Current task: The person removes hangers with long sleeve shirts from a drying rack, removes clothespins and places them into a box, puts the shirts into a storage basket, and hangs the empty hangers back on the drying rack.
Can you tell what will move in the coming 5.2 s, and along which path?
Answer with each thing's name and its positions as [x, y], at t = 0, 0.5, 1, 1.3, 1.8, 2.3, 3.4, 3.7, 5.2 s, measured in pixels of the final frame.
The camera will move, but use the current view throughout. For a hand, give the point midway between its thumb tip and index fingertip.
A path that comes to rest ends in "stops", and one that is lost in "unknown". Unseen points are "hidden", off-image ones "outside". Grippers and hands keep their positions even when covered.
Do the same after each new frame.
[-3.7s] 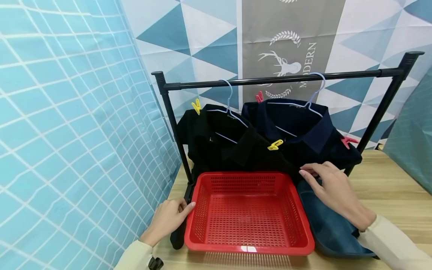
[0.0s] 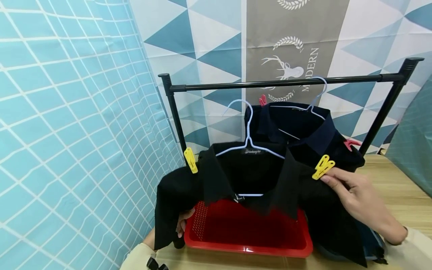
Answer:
black long sleeve shirt: [248, 182] [243, 209] [243, 214] [243, 214] [244, 209] [241, 212] stops
light blue wire hanger: [248, 142] [240, 175] [241, 185] [241, 185] [243, 181] [238, 186] [237, 190] stops
yellow clothespin: [323, 167] [307, 194] [302, 205] [301, 206] [302, 205] [297, 207] [295, 209] [296, 211] [299, 207]
yellow clothespin: [191, 160] [190, 195] [196, 201] [197, 200] [198, 194] [193, 198] stops
right hand: [320, 179] [306, 208] [300, 216] [299, 217] [299, 216] [296, 214] [295, 207] [295, 209] [302, 202]

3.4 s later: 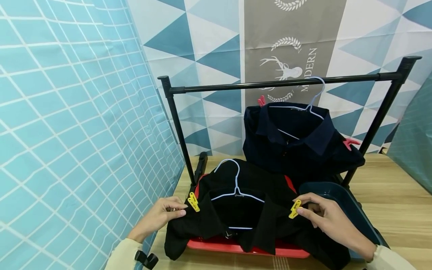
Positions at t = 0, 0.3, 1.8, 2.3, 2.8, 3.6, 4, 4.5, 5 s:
yellow clothespin: [295, 209] [295, 210] [298, 207] [298, 202] [300, 200] [313, 198] [320, 198] [326, 200] [330, 204]
right hand: [294, 207] [295, 209] [301, 202] [301, 199] [301, 196] [314, 195] [321, 196] [326, 197] [331, 200]

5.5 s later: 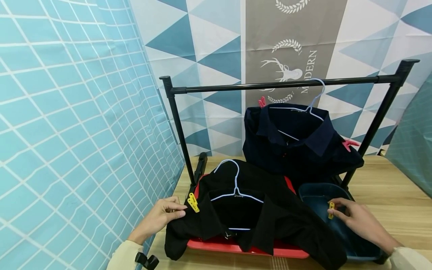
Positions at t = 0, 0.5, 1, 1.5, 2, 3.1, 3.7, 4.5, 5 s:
yellow clothespin: [331, 210] [333, 212] [333, 213] [333, 219] [337, 225] stops
right hand: [328, 208] [329, 214] [329, 217] [331, 223] [327, 216] [302, 196] [278, 196] [237, 199] [219, 203]

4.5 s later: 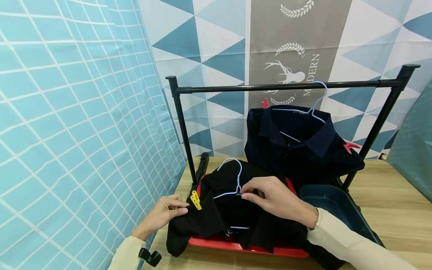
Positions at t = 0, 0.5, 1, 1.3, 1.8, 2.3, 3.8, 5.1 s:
black long sleeve shirt: [240, 214] [235, 217] [232, 219] [230, 219] [227, 220] [224, 224] [223, 226] [234, 220]
yellow clothespin: [196, 200] [196, 200] [196, 200] [196, 200] [196, 200] [196, 197] [197, 203] [206, 194]
right hand: [239, 197] [222, 201] [207, 199] [200, 197] [192, 199] [185, 203] [187, 204] [199, 194]

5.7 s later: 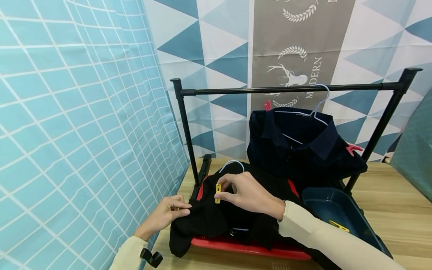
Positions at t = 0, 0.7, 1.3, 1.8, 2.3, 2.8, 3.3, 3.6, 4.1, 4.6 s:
yellow clothespin: [218, 194] [232, 193] [245, 192] [261, 193] [267, 190] [276, 189] [283, 189] [286, 189] [293, 193] [303, 197]
right hand: [212, 193] [227, 192] [241, 191] [258, 191] [265, 190] [274, 189] [282, 188] [285, 187] [292, 191] [301, 196]

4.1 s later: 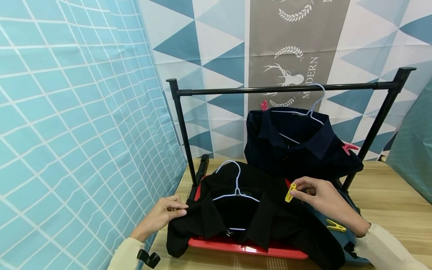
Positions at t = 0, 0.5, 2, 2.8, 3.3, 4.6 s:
yellow clothespin: [290, 193] [300, 196] [325, 215] [334, 226] [336, 230] [336, 230]
right hand: [289, 190] [298, 195] [323, 212] [329, 227] [331, 230] [333, 235]

